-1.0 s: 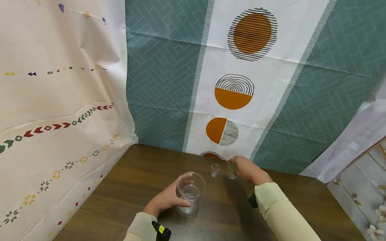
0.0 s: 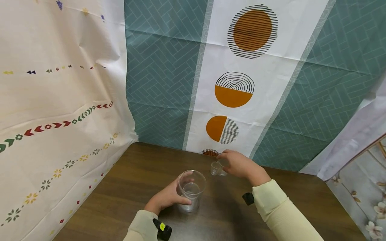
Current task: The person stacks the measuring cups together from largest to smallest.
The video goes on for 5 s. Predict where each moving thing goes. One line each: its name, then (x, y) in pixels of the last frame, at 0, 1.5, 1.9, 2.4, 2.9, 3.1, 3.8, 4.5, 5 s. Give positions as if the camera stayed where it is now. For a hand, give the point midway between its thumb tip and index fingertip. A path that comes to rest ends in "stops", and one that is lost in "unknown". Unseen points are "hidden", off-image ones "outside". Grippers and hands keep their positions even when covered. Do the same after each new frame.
small clear measuring cup: (223, 167) (201, 176) (195, 180) (189, 185) (188, 188) (188, 188) (188, 191) stops
right hand: (219, 164) (196, 173) (192, 179) (188, 184) (188, 187) (188, 188) (187, 190) stops

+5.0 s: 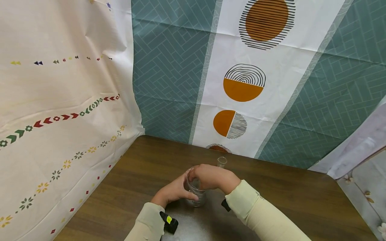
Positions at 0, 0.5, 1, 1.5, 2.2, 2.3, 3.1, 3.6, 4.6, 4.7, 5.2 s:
right hand: (193, 186) (193, 186) (193, 187) (193, 186) (195, 178) (195, 178) (198, 167) (204, 161) (213, 158) (215, 159) (217, 159)

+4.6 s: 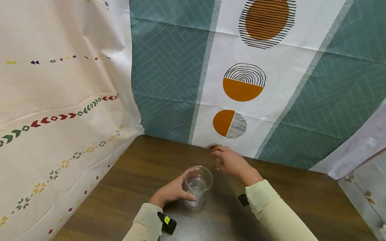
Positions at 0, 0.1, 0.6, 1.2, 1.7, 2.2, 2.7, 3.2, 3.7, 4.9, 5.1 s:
right hand: (213, 159) (214, 159) (216, 160) (217, 162) (218, 163) stops

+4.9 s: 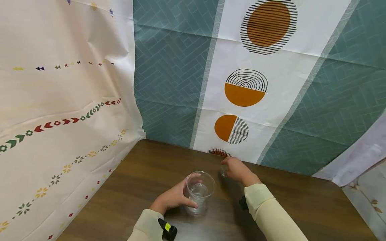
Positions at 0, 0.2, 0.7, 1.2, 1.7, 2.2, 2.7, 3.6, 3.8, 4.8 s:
smallest clear measuring cup: (224, 170) (224, 170) (223, 169) (222, 169) (221, 169) (220, 169) (217, 169) (210, 173) (209, 175) (199, 184)
right hand: (222, 168) (222, 168) (221, 167) (219, 167) (217, 167) (215, 168) (213, 167) (206, 172) (204, 174) (195, 183)

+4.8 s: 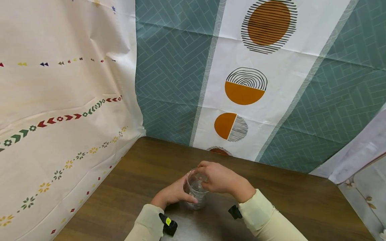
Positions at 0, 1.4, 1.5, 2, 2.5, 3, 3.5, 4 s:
right hand: (196, 180) (194, 187) stops

